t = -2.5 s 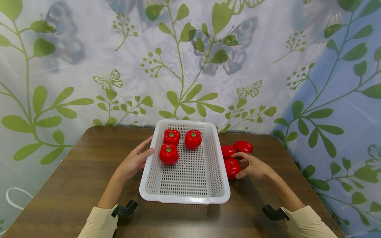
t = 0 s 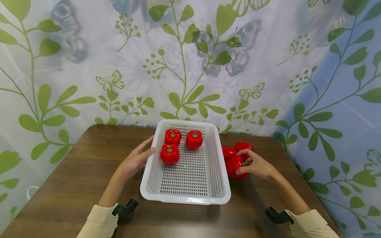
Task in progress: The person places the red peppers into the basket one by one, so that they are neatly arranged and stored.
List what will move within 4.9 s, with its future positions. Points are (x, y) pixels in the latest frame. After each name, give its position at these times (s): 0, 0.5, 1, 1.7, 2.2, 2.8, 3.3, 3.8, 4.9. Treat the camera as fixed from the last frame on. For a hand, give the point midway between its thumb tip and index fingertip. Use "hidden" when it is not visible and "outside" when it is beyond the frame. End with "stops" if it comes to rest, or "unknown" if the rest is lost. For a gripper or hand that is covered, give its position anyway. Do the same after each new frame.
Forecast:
red bell pepper: (238, 167) (239, 157) (238, 148) (226, 140) (213, 138) (202, 147) (199, 150) (197, 153) (196, 158)
right hand: (241, 164) (239, 152) (239, 142) (229, 134) (216, 133) (202, 143) (198, 148) (197, 150) (196, 156)

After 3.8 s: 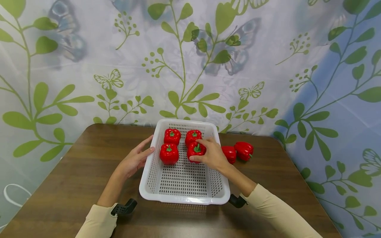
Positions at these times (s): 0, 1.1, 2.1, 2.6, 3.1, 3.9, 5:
right hand: (196, 150) (195, 156) (195, 157) (195, 156) (197, 154) (225, 142) (234, 151)

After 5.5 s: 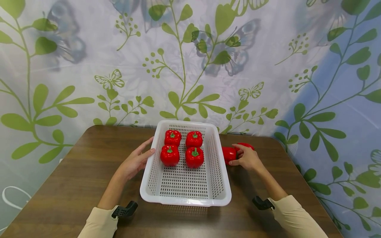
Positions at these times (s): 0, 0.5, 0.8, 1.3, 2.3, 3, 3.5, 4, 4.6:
red bell pepper: (229, 155) (229, 155) (230, 155) (232, 155) (232, 141) (212, 139) (191, 150) (179, 164) (174, 174)
right hand: (234, 154) (235, 156) (235, 155) (237, 152) (236, 134) (213, 136) (193, 146) (180, 162) (173, 171)

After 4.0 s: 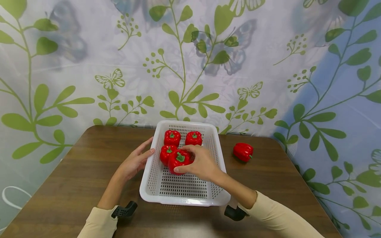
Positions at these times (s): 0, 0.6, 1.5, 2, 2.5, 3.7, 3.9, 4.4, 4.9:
red bell pepper: (179, 162) (174, 172) (170, 175) stops
red bell pepper: (243, 152) (243, 152) (243, 152) (243, 152) (243, 152) (243, 152) (243, 152) (243, 152) (249, 146)
right hand: (180, 159) (173, 169) (169, 173) (170, 172) (182, 159) (242, 133) (248, 136) (252, 146) (252, 151)

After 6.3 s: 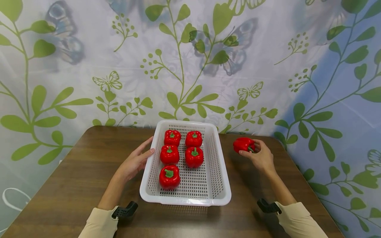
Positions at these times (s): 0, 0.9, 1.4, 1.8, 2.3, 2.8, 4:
red bell pepper: (244, 146) (236, 142) (223, 143) (210, 153) (203, 169) (197, 176) (196, 179)
right hand: (250, 145) (239, 138) (225, 140) (210, 151) (202, 167) (196, 174) (195, 178)

